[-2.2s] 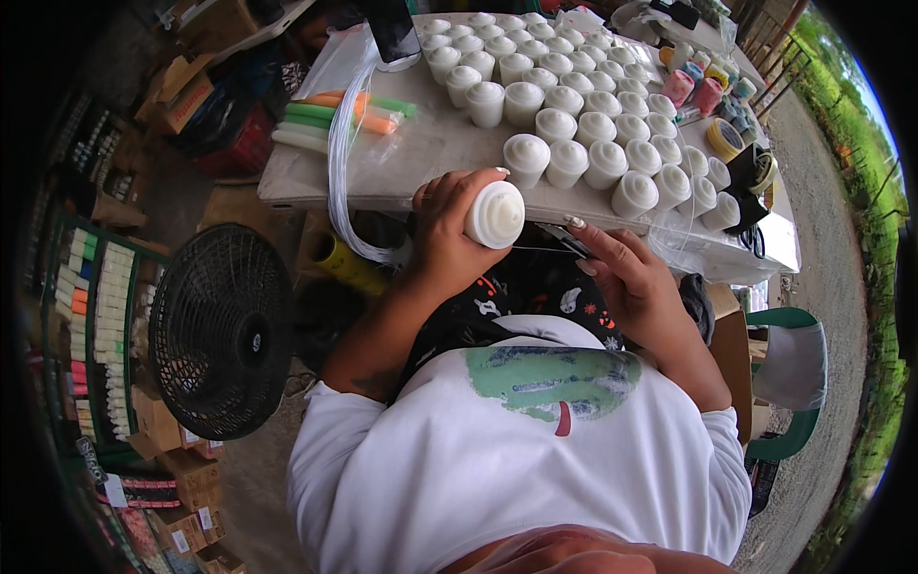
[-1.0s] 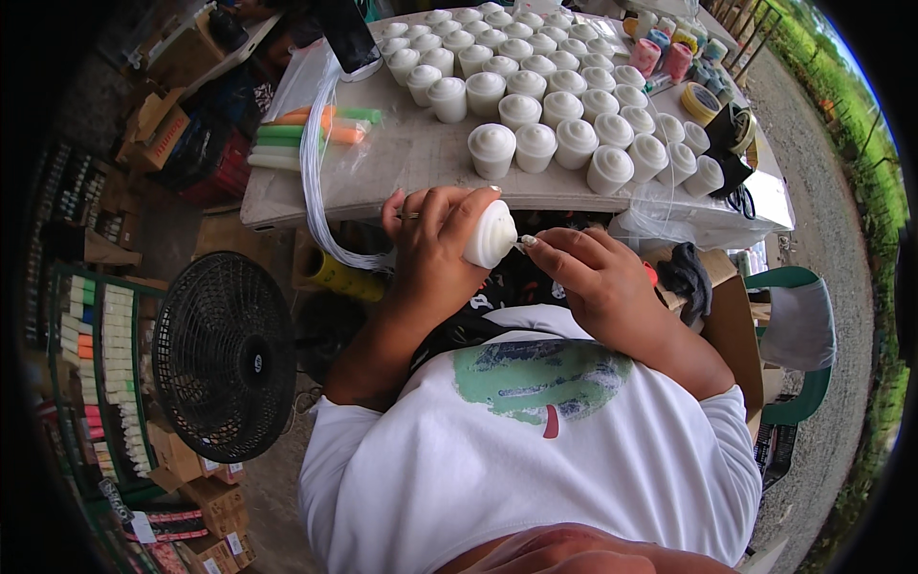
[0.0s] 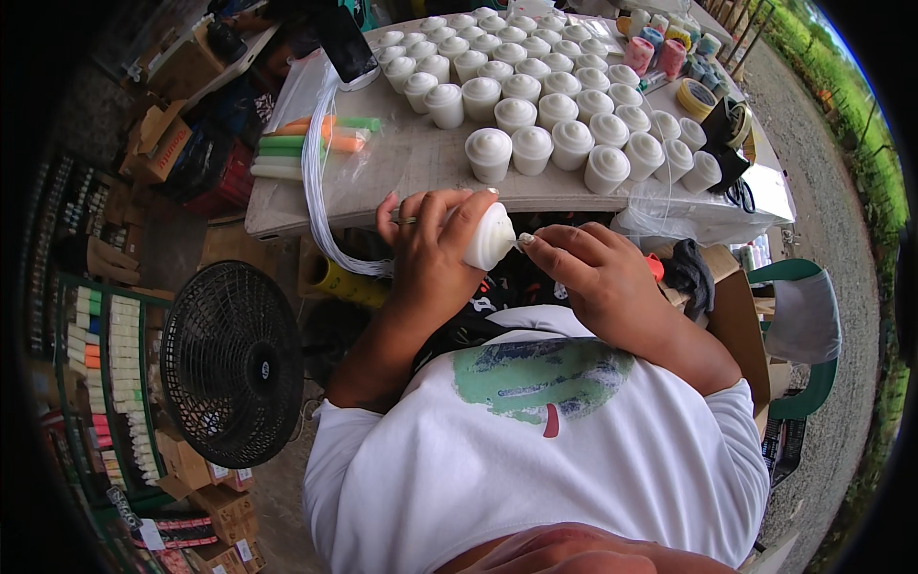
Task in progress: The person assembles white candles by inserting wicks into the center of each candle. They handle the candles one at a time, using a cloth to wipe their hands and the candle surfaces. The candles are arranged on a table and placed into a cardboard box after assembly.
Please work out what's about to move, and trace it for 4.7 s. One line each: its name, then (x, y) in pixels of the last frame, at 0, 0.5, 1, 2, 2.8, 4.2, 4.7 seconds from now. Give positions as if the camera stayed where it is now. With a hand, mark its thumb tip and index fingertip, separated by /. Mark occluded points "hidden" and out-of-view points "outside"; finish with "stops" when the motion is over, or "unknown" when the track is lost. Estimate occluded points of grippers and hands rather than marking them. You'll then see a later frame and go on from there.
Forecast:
small metal blade: (521, 247) (518, 250) (521, 239) (518, 237) (513, 244) (532, 230) (522, 238)
right hand: (564, 275)/(523, 246) (563, 276)/(523, 246) (562, 271)/(525, 239) (555, 270)/(525, 241) (551, 275)/(516, 249) (571, 269)/(544, 237) (561, 268)/(536, 243)

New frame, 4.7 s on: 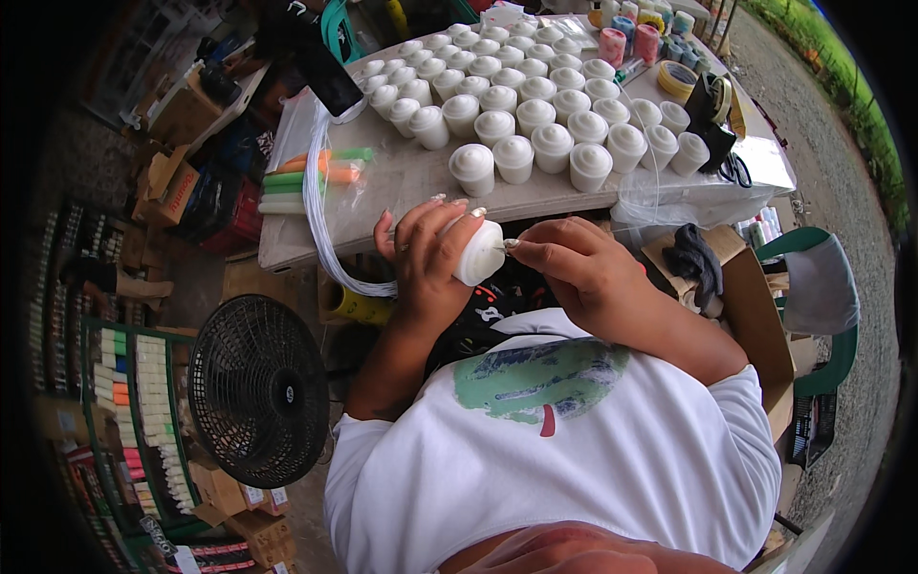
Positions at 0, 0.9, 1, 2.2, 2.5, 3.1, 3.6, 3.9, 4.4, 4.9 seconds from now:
white candle in cup: (478, 251) (476, 257) (476, 257) (476, 261) (481, 287) (478, 260) stops
small metal blade: (503, 247) (500, 257) (500, 253) (529, 250) (538, 260) (512, 273) (511, 274) (510, 274) (509, 269) (506, 281)
left hand: (482, 247)/(474, 216) (480, 247)/(479, 222) (480, 247)/(479, 223) (503, 278)/(470, 215) (514, 309)/(481, 234) (506, 288)/(477, 219) stops
right hand: (546, 271)/(515, 250) (545, 281)/(509, 258) (545, 283)/(509, 259) (562, 265)/(541, 245) (566, 277)/(546, 254) (547, 299)/(515, 277) (551, 303)/(517, 280) (544, 300)/(517, 281) (540, 298)/(514, 275) (547, 301)/(519, 286)

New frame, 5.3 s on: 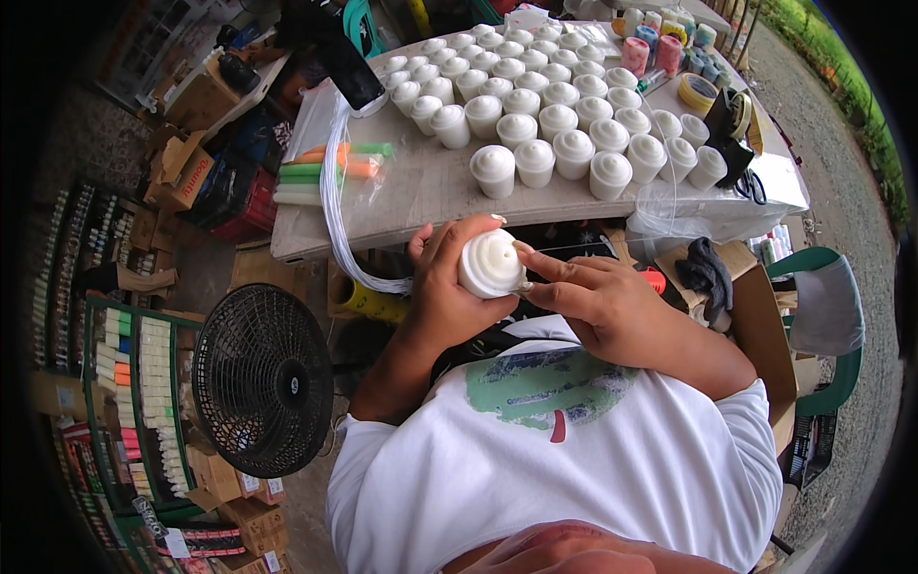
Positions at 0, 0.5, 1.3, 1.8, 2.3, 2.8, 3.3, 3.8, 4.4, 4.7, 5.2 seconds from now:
small metal blade: (521, 291) (520, 291) (519, 290) (534, 268) (523, 273) (522, 271) (526, 264) (523, 276) stops
right hand: (565, 313)/(540, 296) (563, 313)/(539, 296) (564, 315)/(536, 296) (570, 294)/(546, 275) (559, 296)/(536, 275) (557, 300)/(532, 279) (555, 292)/(534, 269) (561, 290)/(538, 276) (557, 295)/(529, 268) (555, 297)/(530, 271) (553, 294)/(534, 277)

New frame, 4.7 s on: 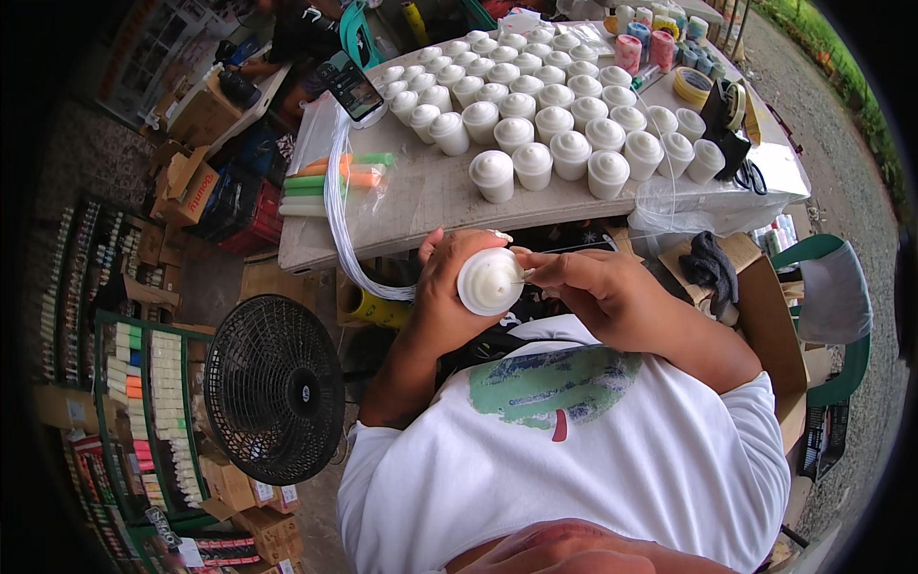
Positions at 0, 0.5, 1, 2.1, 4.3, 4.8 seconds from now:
white candle in cup: (491, 280) (488, 283) (489, 283) (460, 248) hidden (765, 121)
small metal blade: (524, 280) (522, 280) (527, 281) (632, 253) hidden hidden
left hand: (508, 294)/(495, 240) (504, 297)/(494, 244) (505, 299)/(497, 247) (456, 243)/(468, 221) (387, 274)/(236, 66) (546, 440)/(601, 463)
right hand: (555, 297)/(529, 273) (553, 295)/(534, 278) (555, 296)/(537, 282) (642, 265)/(632, 249) (765, 104)/(782, 103) (664, 274)/(654, 252)

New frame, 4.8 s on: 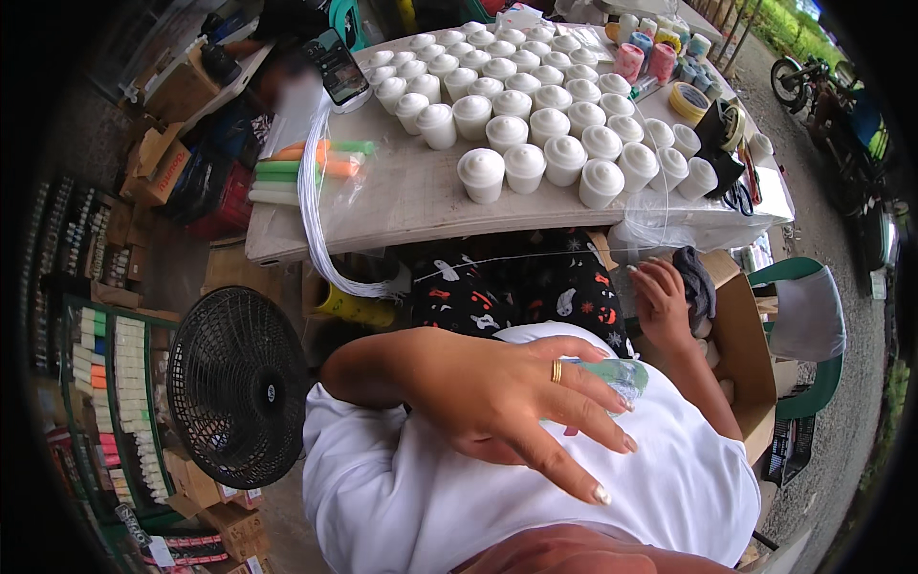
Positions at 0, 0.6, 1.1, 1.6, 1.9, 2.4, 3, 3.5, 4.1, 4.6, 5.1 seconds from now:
white candle in cup: (480, 174) (480, 174) (480, 174) (480, 174) (491, 182) (536, 214) (490, 213) (495, 236) (448, 230) (425, 242) (439, 232)
dark gray cloth: (696, 281) (696, 281) (696, 281) (696, 281) (682, 277) (633, 246) (580, 220) (557, 268) (545, 210) (690, 270) (714, 276)
long white wick strand: (588, 251) (533, 272) (552, 301) (602, 285) stops
left hand: (534, 460)/(596, 488) (459, 283)/(450, 262) (470, 308)/(464, 303) (497, 206)/(455, 155) (517, 195)/(483, 158) (554, 240)/(537, 179) (515, 237)/(497, 180) (517, 267)/(504, 200) (476, 251)/(447, 196) (454, 262)/(428, 219) (466, 260)/(444, 208)
right hand: (645, 286)/(638, 265) (533, 296)/(524, 265) (543, 312)/(534, 295) (680, 235)/(688, 229) (703, 276)/(707, 277) (631, 228)/(640, 201) (565, 145)/(559, 145) (534, 252)/(528, 226) (529, 143)/(533, 144) (695, 204)/(679, 200) (713, 288)/(716, 284)

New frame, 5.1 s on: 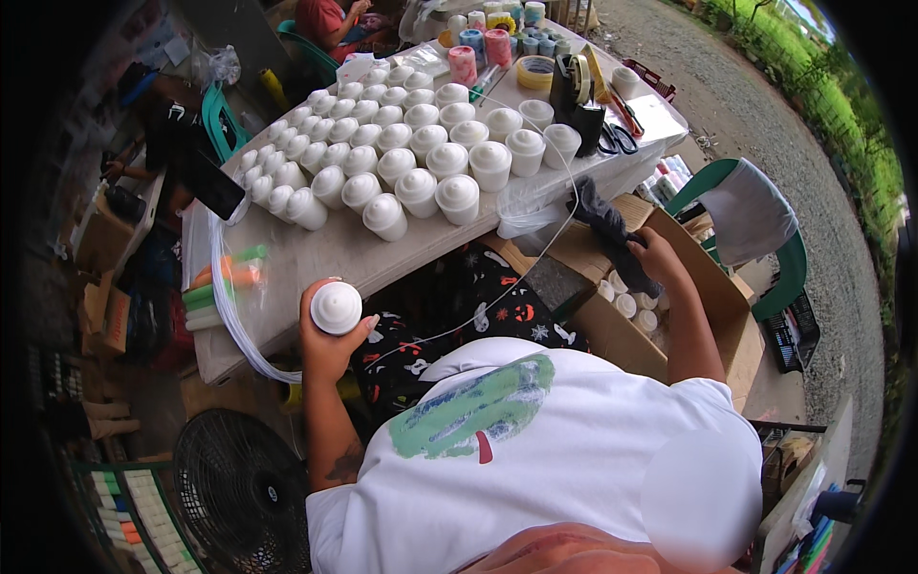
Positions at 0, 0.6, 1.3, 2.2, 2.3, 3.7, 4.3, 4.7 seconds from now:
white candle in cup: (336, 307) (346, 298) (354, 314) (354, 352) (352, 350) (346, 349) stops
dark gray cloth: (610, 232) (575, 244) stops
small metal blade: hidden hidden (453, 254) (384, 340) (383, 337) (370, 331) (376, 340) (379, 330)
left hand: (371, 320)/(334, 283) (380, 312)/(341, 269) (389, 326)/(354, 285) (392, 363)/(347, 315) (392, 362)/(346, 314) (382, 353)/(335, 312) (374, 351)/(325, 308) (384, 352)/(324, 303)
right hand: (631, 238)/(635, 232) (627, 107)/(632, 106) (468, 268)/(449, 245) (416, 341)/(374, 339) (416, 340)/(374, 338) (408, 341)/(369, 338) (412, 340)/(373, 339) (407, 332)/(388, 328)

